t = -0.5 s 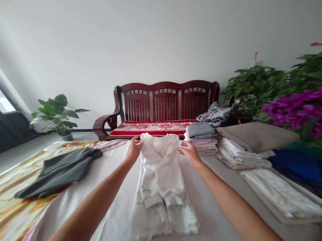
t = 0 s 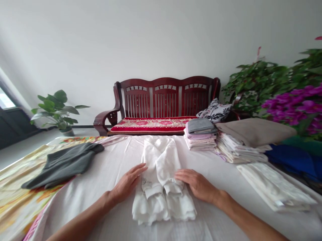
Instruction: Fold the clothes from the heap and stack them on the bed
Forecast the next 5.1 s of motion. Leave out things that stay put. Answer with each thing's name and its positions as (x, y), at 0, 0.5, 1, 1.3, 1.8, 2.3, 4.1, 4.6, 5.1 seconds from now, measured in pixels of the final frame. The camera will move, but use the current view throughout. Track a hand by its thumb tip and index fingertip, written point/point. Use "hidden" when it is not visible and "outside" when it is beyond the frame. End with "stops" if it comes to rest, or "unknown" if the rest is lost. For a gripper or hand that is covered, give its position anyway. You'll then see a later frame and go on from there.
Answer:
white printed top: (163, 177) (163, 179) (162, 178) (162, 175) (160, 159) (163, 157) (159, 145) (164, 169) (178, 158)
left hand: (141, 179)/(149, 171) (140, 194)/(147, 192) (139, 197)/(148, 186) (143, 185)/(147, 183) (139, 159)/(140, 160) (150, 175)/(158, 159) (152, 137)/(151, 133) (166, 143)/(171, 130) (151, 160)/(164, 161)
right hand: (185, 182)/(173, 179) (187, 190)/(176, 185) (185, 195)/(175, 184) (182, 184)/(176, 179) (178, 158)/(181, 165) (181, 157)/(179, 158) (174, 143)/(173, 142) (169, 160)/(163, 150) (190, 152)/(183, 149)

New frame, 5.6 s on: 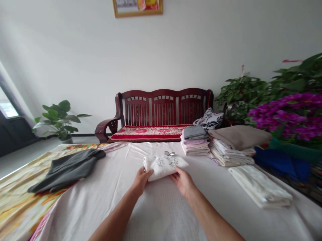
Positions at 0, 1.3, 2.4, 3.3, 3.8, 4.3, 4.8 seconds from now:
white printed top: (165, 165) (165, 166) (163, 170) (163, 152) (163, 143) stops
left hand: (157, 169)/(154, 167) (153, 169)/(150, 161) (151, 164)/(153, 162) (153, 152)/(151, 149) (156, 147)/(152, 141) (161, 155)/(164, 147) (131, 160)/(134, 152)
right hand: (175, 164)/(173, 163) (180, 167)/(181, 162) (181, 169)/(174, 159) (176, 154)/(174, 150) (172, 145)/(173, 138) (169, 154)/(167, 145) (171, 168)/(167, 161)

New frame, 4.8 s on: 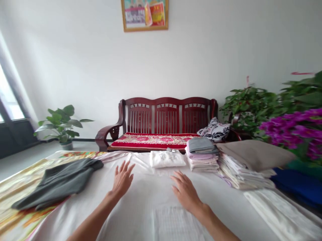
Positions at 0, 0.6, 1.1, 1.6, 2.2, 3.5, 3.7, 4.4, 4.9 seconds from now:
dark grey pants with lace cuffs: (61, 179) (64, 179) (77, 153) (122, 188) (124, 186) (160, 195) (160, 212) (157, 207) (163, 205)
left hand: (131, 173)/(135, 164) (80, 178)/(80, 174) (71, 146)/(66, 139) (113, 181)/(112, 175) (118, 185)/(122, 178) (143, 208)/(148, 207) (115, 220)/(121, 209) (107, 201)/(114, 200) (162, 211)/(169, 201)
right hand: (176, 187)/(171, 177) (176, 208)/(171, 198) (177, 210)/(171, 198) (179, 208)/(172, 198) (178, 207)/(171, 199) (208, 184)/(203, 180) (214, 196)/(214, 197) (212, 194)/(212, 200) (213, 181)/(211, 185)

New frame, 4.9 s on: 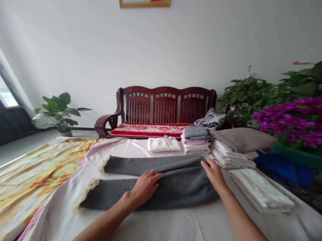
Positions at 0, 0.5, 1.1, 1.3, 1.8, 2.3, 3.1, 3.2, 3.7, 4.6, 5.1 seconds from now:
dark grey pants with lace cuffs: (158, 182) (161, 183) (160, 185) (159, 184) (157, 182) (157, 181) (160, 172) (160, 170) (157, 175) stops
left hand: (157, 185)/(164, 177) (164, 177)/(161, 182) (162, 173)/(165, 172) (161, 171)/(164, 168) (159, 171)/(161, 169) (159, 176)/(164, 168) (145, 156)/(139, 157) (142, 161)/(139, 161) (129, 167)/(128, 168) (112, 169)/(111, 164) (108, 169)/(103, 162)
right hand: (203, 162)/(201, 166) (198, 166)/(199, 169) (198, 168)/(199, 171) (201, 165)/(199, 159) (206, 172)/(201, 156) (205, 166)/(203, 162) (207, 158)/(204, 156) (207, 160)/(205, 160) (208, 168)/(207, 161) (206, 169)/(206, 166) (206, 169)/(207, 165)

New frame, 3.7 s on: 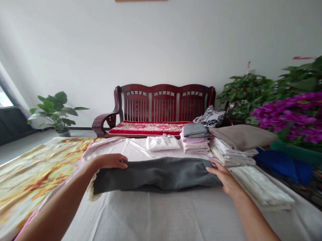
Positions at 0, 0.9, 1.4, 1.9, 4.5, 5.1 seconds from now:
left hand: (127, 166)/(125, 168) (110, 169)/(109, 163) (105, 169)/(100, 162) (101, 165)/(98, 159) (101, 168)/(97, 164) (128, 184)/(132, 170)
right hand: (207, 166)/(206, 159) (205, 166)/(206, 163) (205, 167)/(206, 162) (192, 174)/(193, 173) (192, 174)/(191, 165) (186, 179)/(185, 167)

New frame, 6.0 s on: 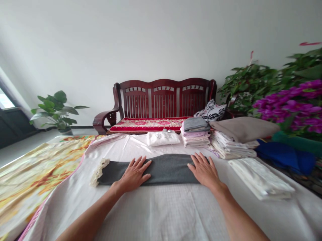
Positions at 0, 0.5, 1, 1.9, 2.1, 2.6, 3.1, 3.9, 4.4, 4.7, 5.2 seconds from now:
dark grey pants with lace cuffs: (157, 170) (157, 170) (158, 170) (151, 170) (149, 170) (143, 170) (144, 170) (144, 170) (136, 168) (120, 167) (115, 166)
left hand: (149, 174)/(151, 161) (127, 174)/(129, 164) (176, 171)/(173, 158) (145, 151)/(159, 151) (155, 155)/(154, 152) (145, 163)/(143, 155) (150, 163)/(148, 155) (153, 168)/(152, 156) (143, 173)/(144, 163) unknown
right hand: (190, 163)/(191, 155) (203, 160)/(207, 162) (205, 157)/(204, 158) (183, 159)/(176, 152) (179, 160)/(175, 152) (163, 175)/(159, 164) (164, 173)/(161, 163) (175, 161)/(175, 155) (150, 162)/(150, 151) (131, 161)/(131, 150) (110, 168)/(117, 156)

